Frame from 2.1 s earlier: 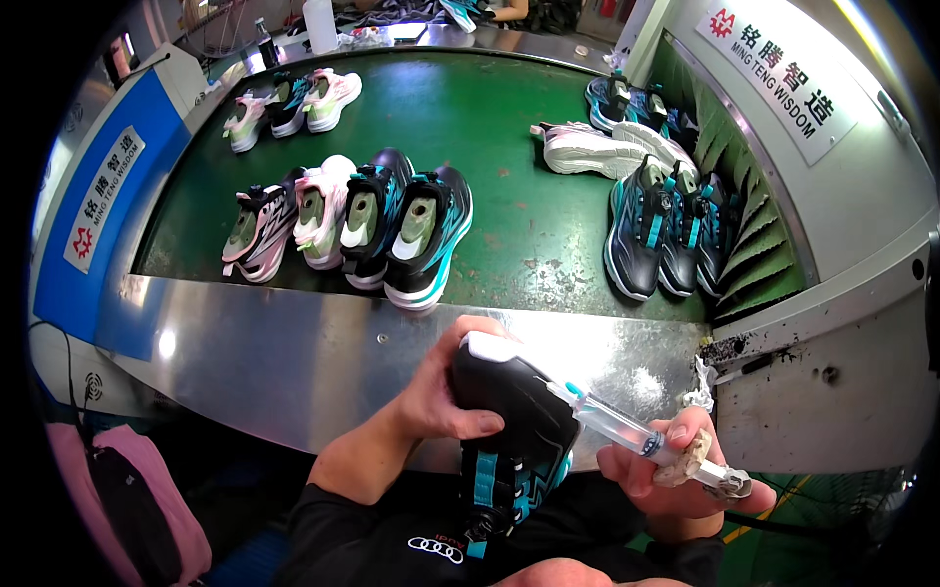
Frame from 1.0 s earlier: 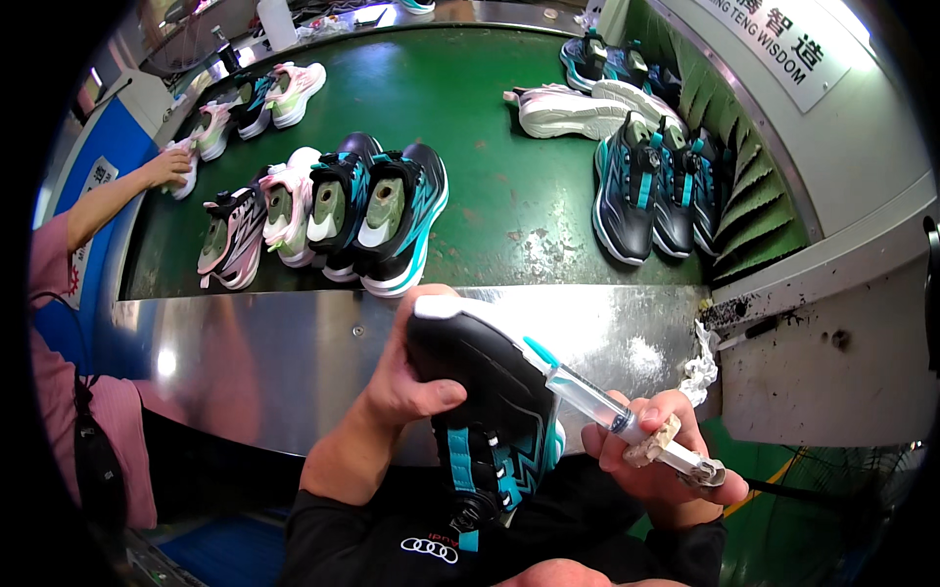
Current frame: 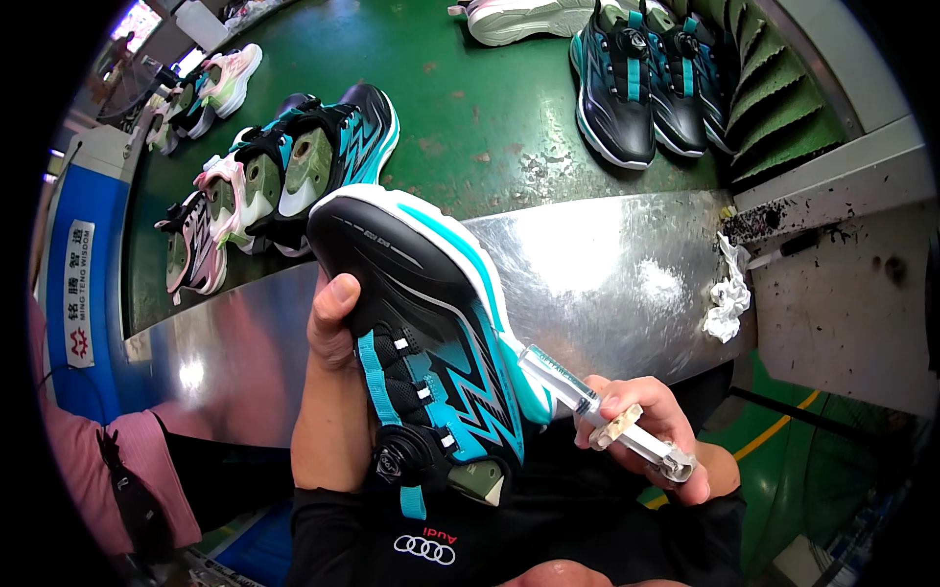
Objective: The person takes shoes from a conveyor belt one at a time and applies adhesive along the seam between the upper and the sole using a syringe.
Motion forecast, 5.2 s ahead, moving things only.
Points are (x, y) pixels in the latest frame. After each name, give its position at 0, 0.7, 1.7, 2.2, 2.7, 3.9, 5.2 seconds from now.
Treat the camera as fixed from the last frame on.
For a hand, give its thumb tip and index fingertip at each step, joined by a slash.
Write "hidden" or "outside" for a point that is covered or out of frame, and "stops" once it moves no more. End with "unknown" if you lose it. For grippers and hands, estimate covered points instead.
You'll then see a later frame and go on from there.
clear adhesive syringe: (595, 408) (597, 462) (597, 468) (597, 465) (574, 459) (569, 473) (675, 511)
black and teal sneaker: (426, 345) (420, 342) (398, 357) (388, 376) (365, 391) (443, 382) (525, 346)
left hand: (343, 275)/(381, 211) (327, 251)/(377, 218) (304, 256)/(359, 218) (285, 295)/(333, 253) (260, 374)/(275, 350) (415, 508)/(431, 437) (584, 413)/(605, 372)
right hand: (708, 510)/(600, 407) (691, 550)/(601, 466) (680, 544)/(606, 476) (670, 535)/(599, 464) (620, 544)/(577, 462) (599, 573)/(569, 479) outside/(669, 537)

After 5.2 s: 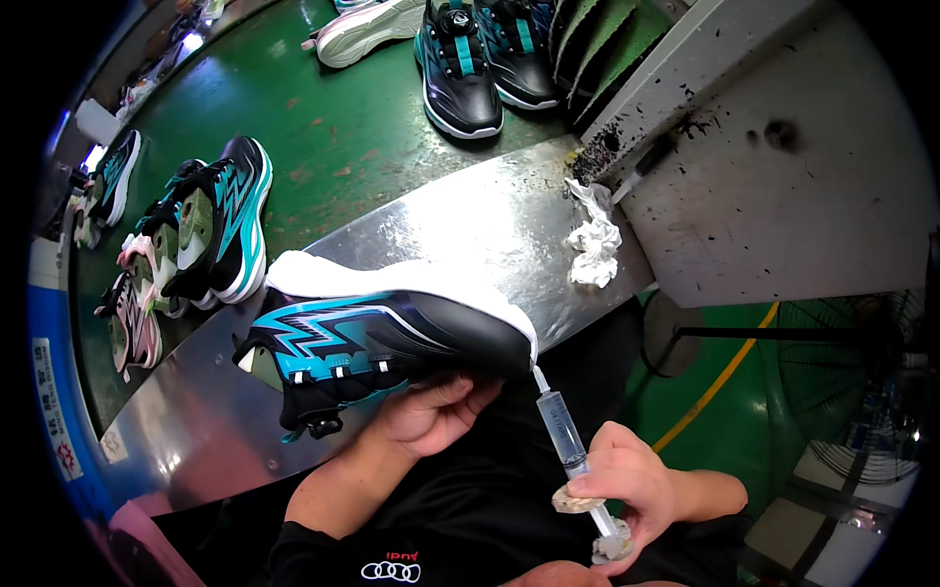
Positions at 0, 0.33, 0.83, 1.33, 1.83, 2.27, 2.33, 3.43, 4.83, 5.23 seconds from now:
clear adhesive syringe: (574, 462) (545, 457) (533, 453) (606, 372) (536, 276) (531, 279) (531, 276) (538, 324) (348, 417) (387, 406)
black and teal sneaker: (385, 335) (375, 323) (371, 314) (384, 336) (370, 158) (408, 88) stops
black and teal sneaker: (228, 220) (228, 220) (228, 220) (228, 220) (228, 220) (228, 220) (242, 205) (340, 305) (261, 446) (264, 441)
left hand: (456, 384)/(470, 340) (446, 367)/(482, 333) (439, 367)/(480, 328) (447, 415)/(475, 367) (358, 228)/(376, 207) (253, 296)/(203, 269) (268, 280)/(212, 245) (281, 229)/(276, 253) (302, 443)/(239, 343) (279, 425)/(238, 323)
right hand: (577, 575)/(566, 491) (527, 535)/(521, 480) (515, 513)/(510, 476) (562, 469)/(598, 398) (504, 357)/(528, 283) (500, 355)/(527, 282) (500, 357)/(526, 284) (534, 397)/(537, 303) (668, 510)/(342, 404) (685, 496)/(378, 411)

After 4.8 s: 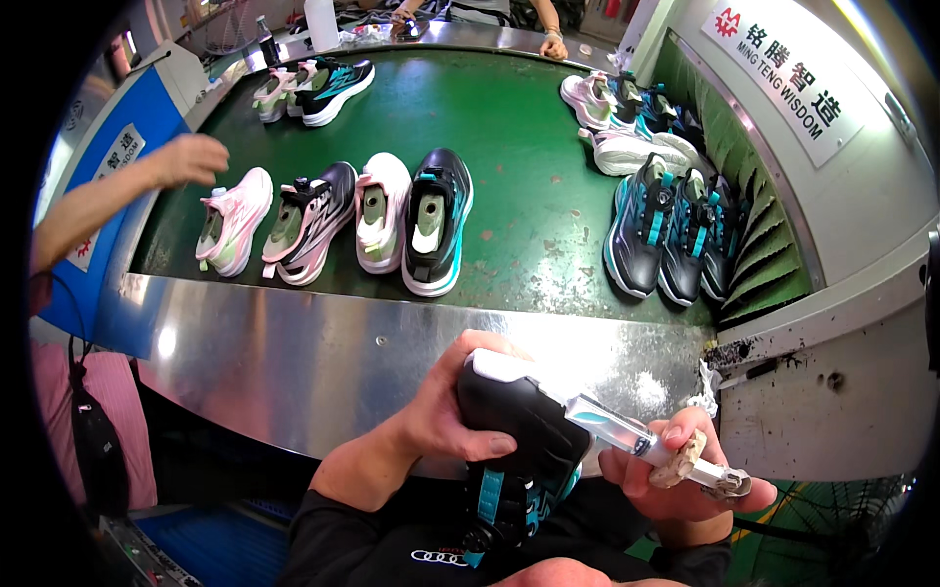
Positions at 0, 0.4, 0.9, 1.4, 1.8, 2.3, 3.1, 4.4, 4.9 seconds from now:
clear adhesive syringe: (646, 445) (650, 448) (637, 454) (612, 480) (602, 515) (592, 517) (569, 505) (601, 542) (652, 574)
black and teal sneaker: (517, 443) (521, 441) (520, 410) (509, 396) (495, 404) (479, 406) (410, 434) (528, 435) (560, 442)
left hand: (513, 454)/(510, 357) (507, 433)/(498, 338) (483, 380)/(496, 314) (449, 316)/(483, 292) (437, 299)/(476, 290) (417, 293)/(458, 287) (302, 411)/(307, 401) (458, 540)/(496, 495) (545, 517)/(576, 494)
right hand: (776, 494)/(673, 434) (762, 517)/(669, 445) (721, 528)/(650, 449) (685, 550)/(615, 477) (669, 581)/(607, 516) (652, 580)/(597, 519) (588, 580)/(579, 504) outside/(598, 542) outside/(657, 580)

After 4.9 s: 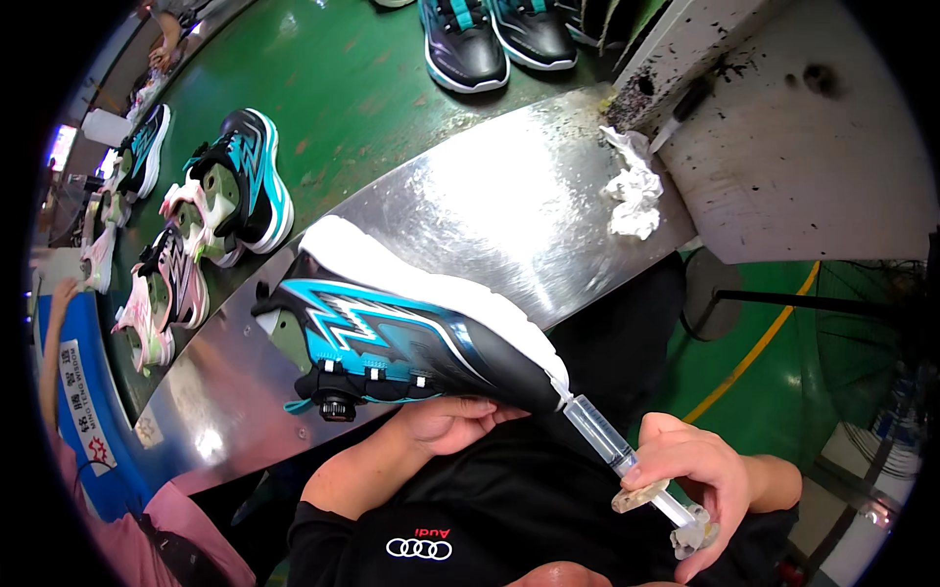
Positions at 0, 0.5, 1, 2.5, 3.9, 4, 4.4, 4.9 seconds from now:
clear adhesive syringe: (627, 464) (621, 442) (588, 431) (599, 330) (566, 308) (572, 301) (572, 280) (580, 287)
black and teal sneaker: (408, 326) (424, 311) (416, 288) (388, 343) (400, 43) stops
black and teal sneaker: (244, 181) (244, 181) (244, 181) (244, 181) (245, 163) (254, 163) (324, 283) (366, 262)
left hand: (482, 409)/(511, 364) (500, 361)/(514, 316) (495, 338)/(529, 298) (465, 448)/(488, 397) (272, 180)/(212, 160) (265, 183)/(222, 158) (373, 394)/(302, 338) (287, 193)/(292, 212)
right hand: (667, 586)/(627, 481) (615, 557)/(617, 473) (570, 506)/(570, 457) (563, 427)/(590, 341) (550, 397)/(560, 316) (558, 392)/(569, 313) (562, 376)/(569, 281) (591, 385)/(582, 273)

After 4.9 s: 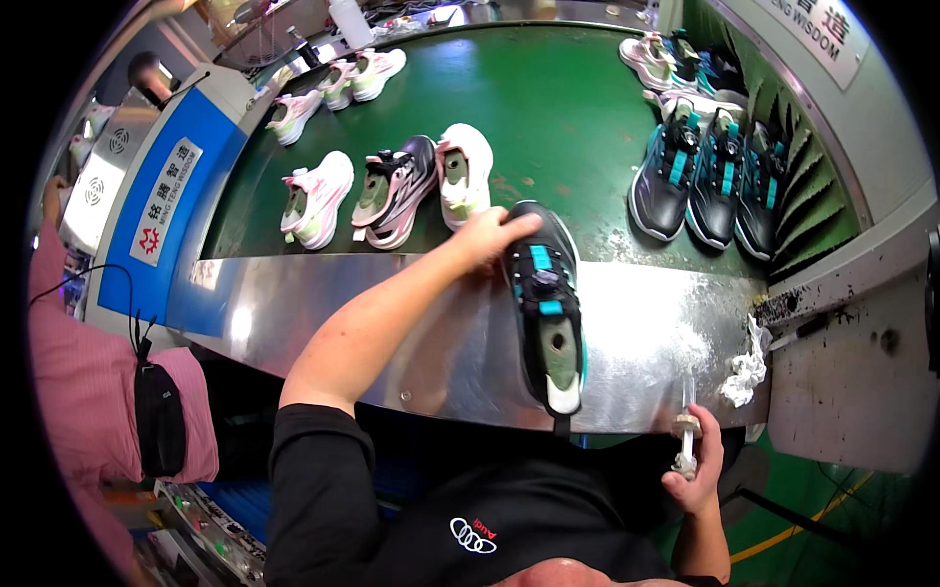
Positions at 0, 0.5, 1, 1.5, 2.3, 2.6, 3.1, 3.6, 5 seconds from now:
clear adhesive syringe: (689, 414) (695, 395) (623, 379) (611, 369) (630, 385) (624, 397) (613, 423) (608, 463) (590, 459)
black and teal sneaker: (545, 308) (504, 332) (496, 367) (493, 365) (491, 333) (501, 321) (505, 325) (511, 331) (418, 378)
left hand: (532, 219)/(513, 231) (489, 288)/(506, 239) (492, 367)/(501, 279) (492, 370)/(499, 284) (467, 307)/(484, 242) (456, 284)/(492, 236) (446, 260)/(488, 236) (446, 244)/(487, 235) (326, 341)/(337, 324)
right hand: (663, 480)/(690, 408) (769, 505)/(703, 377) (789, 469)/(647, 367) (771, 470)/(635, 358) (745, 493)/(638, 373) (717, 497)/(628, 387) (684, 523)/(613, 419) (670, 560)/(610, 463) (608, 549)/(587, 457)

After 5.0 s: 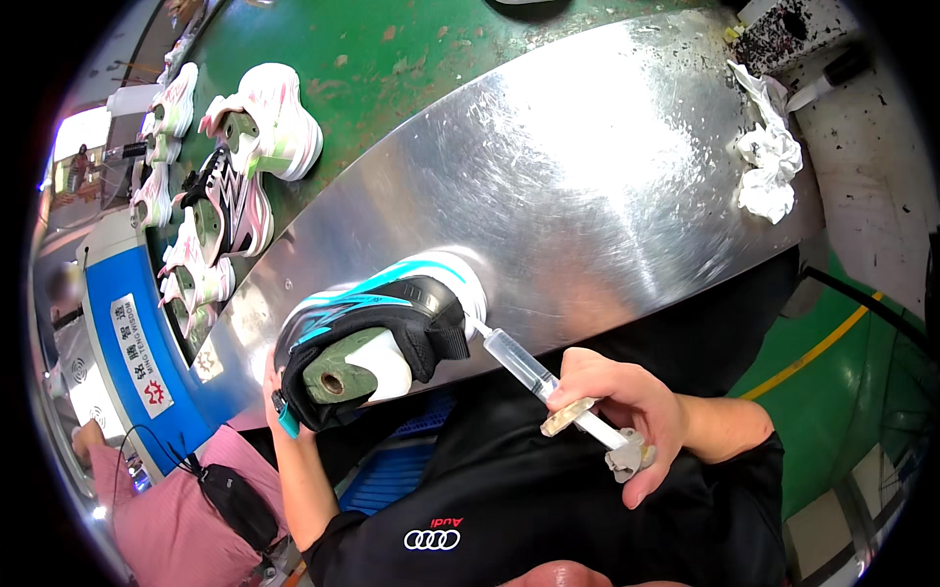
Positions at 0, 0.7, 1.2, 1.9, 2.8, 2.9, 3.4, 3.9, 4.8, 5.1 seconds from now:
clear adhesive syringe: (558, 396) (547, 410) (541, 434) (698, 513) (663, 467) (655, 460) (642, 444) (741, 358) (677, 188) (669, 184)
black and teal sneaker: (374, 340) (402, 352) (396, 324) (455, 300) (466, 273) (463, 262) (451, 252) (462, 266) outside outside
pink and white sneaker: (267, 123) (267, 123) (267, 123) (267, 123) (267, 123) (267, 123) (267, 123) (267, 123) (267, 123) (312, 77)
left hand: (278, 372)/(281, 346) (372, 456)/(371, 392) (429, 455)/(457, 376) (552, 388)/(592, 337) (564, 341)/(603, 292) (569, 337)/(608, 288) (553, 340)/(618, 284) (531, 385)/(577, 327) (352, 147)/(308, 134) (341, 88)/(265, 85)
right hand: (621, 513)/(548, 401) (591, 528)/(538, 417) (586, 566)/(527, 439) outside/(685, 541) (616, 545)/(632, 503) (607, 531)/(626, 495) (606, 490)/(611, 473) (657, 437)/(721, 394) (630, 269)/(671, 189) (620, 270)/(662, 193)

